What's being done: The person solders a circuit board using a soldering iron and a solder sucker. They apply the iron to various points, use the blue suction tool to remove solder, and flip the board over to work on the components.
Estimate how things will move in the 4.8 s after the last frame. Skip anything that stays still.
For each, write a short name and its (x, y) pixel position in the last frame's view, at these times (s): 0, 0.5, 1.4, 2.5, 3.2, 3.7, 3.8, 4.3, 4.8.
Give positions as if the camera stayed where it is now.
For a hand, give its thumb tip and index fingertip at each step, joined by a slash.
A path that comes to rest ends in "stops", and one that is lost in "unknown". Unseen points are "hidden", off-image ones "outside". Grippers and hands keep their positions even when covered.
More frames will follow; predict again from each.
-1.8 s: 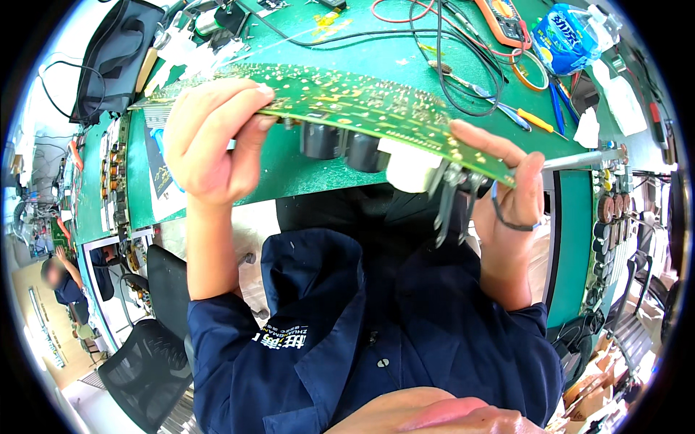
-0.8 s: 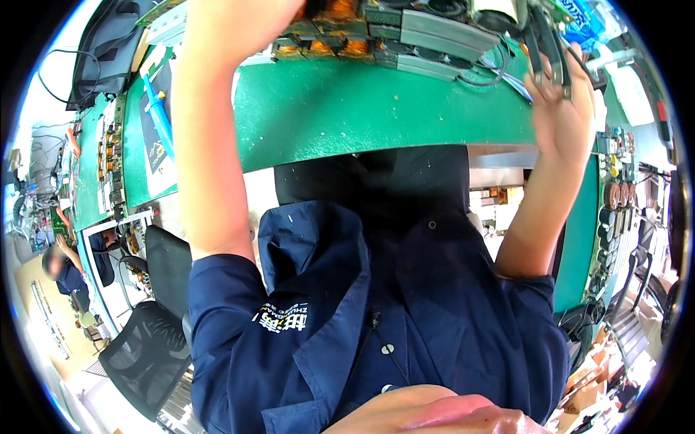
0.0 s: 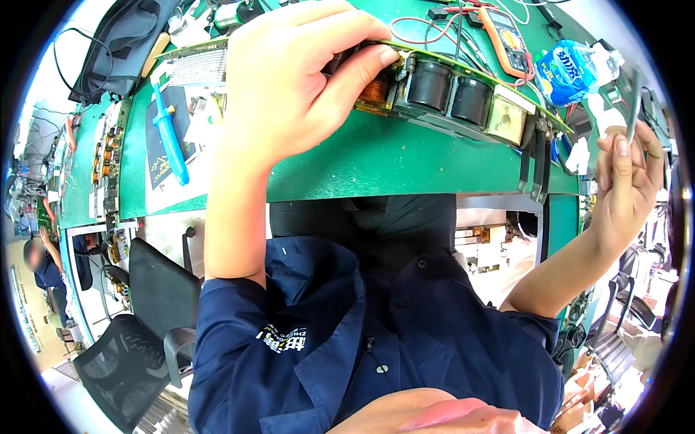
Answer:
silver metal craft knife: (633, 113) (595, 114) (574, 87) (557, 83) (558, 96) (557, 92) (556, 91) (559, 112) (561, 79)
right hand: (622, 137)/(628, 113) (643, 146)/(621, 108) (593, 90)/(575, 68) (540, 70)/(525, 54) (541, 84)/(522, 64) (536, 74)/(515, 58) (534, 75)/(515, 57) (522, 83)/(505, 62) (535, 62)/(523, 49)

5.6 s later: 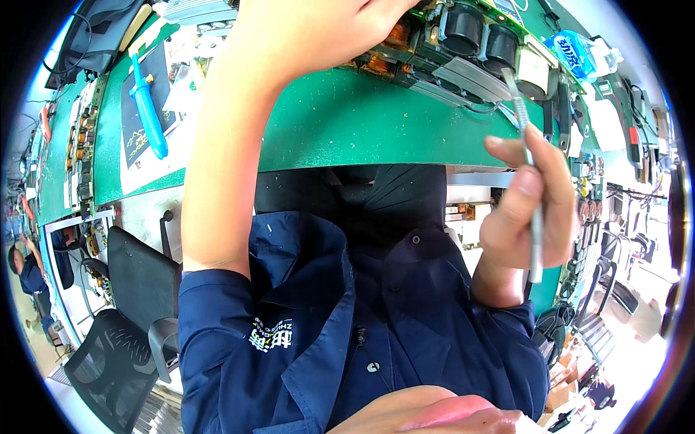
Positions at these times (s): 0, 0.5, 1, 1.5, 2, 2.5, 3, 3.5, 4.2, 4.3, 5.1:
green circuit board with capacitors: (415, 26) (414, 26) (414, 23) (413, 12) stops
silver metal craft knife: (531, 168) (481, 159) (469, 149) (469, 139) (473, 142) (473, 136) (466, 132) (460, 152) (475, 109) (473, 109) (474, 100)
right hand: (532, 166)/(536, 120) (471, 128)/(483, 97) (463, 123)/(472, 95) (460, 116)/(467, 87) (462, 118)/(471, 87) (461, 111)/(469, 78) (451, 107)/(461, 71) (463, 255)/(464, 68) (464, 145)/(449, 126) (462, 144)/(448, 125) (469, 135)/(451, 116)

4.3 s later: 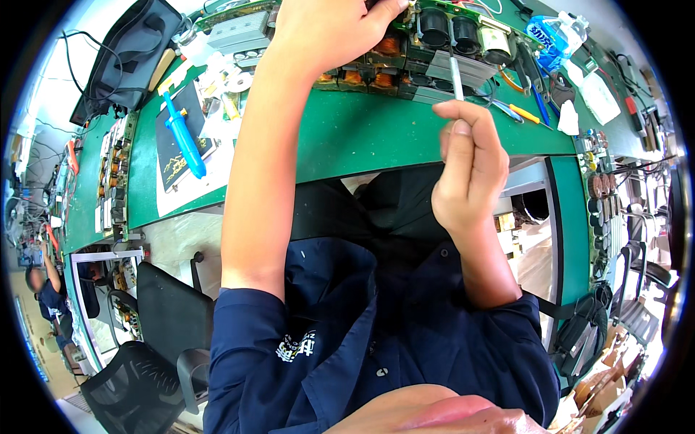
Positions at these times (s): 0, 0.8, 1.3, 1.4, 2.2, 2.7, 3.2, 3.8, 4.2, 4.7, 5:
silver metal craft knife: (458, 92) (457, 85) (454, 74) (453, 77) (459, 98) (466, 105) (458, 93) (456, 86) (456, 75) (447, 83) (446, 85)
right hand: (458, 124)/(442, 110) (461, 114)/(442, 101) (452, 102)/(435, 92) (450, 109)/(434, 98) (456, 130)/(438, 124) (468, 137)/(446, 129) (461, 122)/(440, 118) (454, 115)/(438, 110) (454, 99)/(439, 97) (439, 109)/(427, 103) (432, 112)/(423, 106)

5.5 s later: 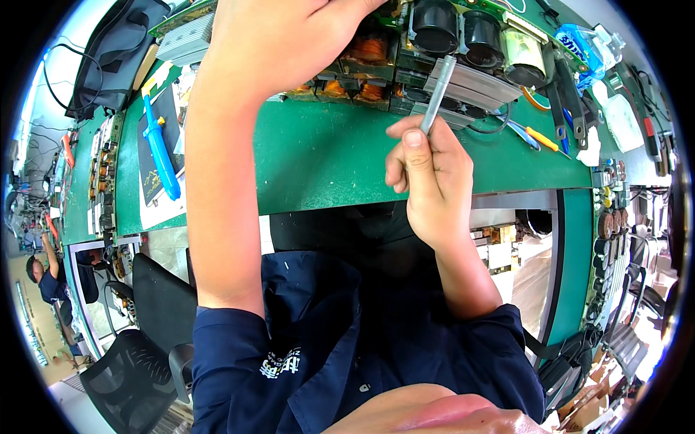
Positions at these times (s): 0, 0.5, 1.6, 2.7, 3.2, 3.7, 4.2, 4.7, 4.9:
silver metal craft knife: (433, 106) (451, 139) (442, 111) (442, 165) (446, 149) (448, 142) (452, 120) (445, 105) (442, 105)
right hand: (412, 129)/(395, 133) (453, 155)/(397, 167) (427, 128)/(399, 146) (431, 189)/(396, 211) (438, 171)/(399, 195) (445, 157)/(400, 188) (451, 129)/(406, 170) (436, 117)/(405, 155) (433, 118)/(408, 155)

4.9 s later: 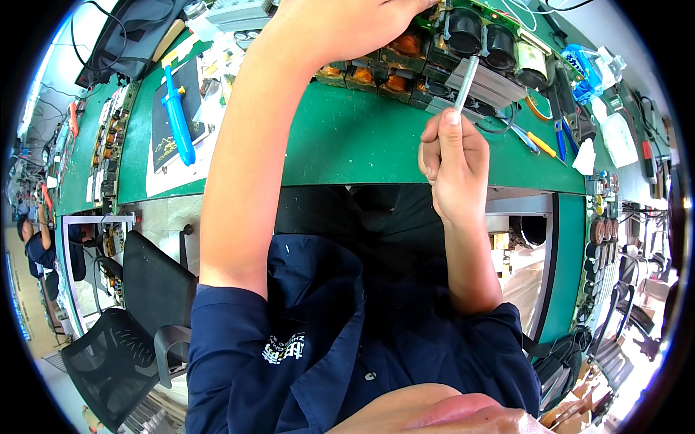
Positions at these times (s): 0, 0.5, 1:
right hand: (453, 109)/(426, 140) (444, 104)/(427, 133) (439, 99)/(423, 120)

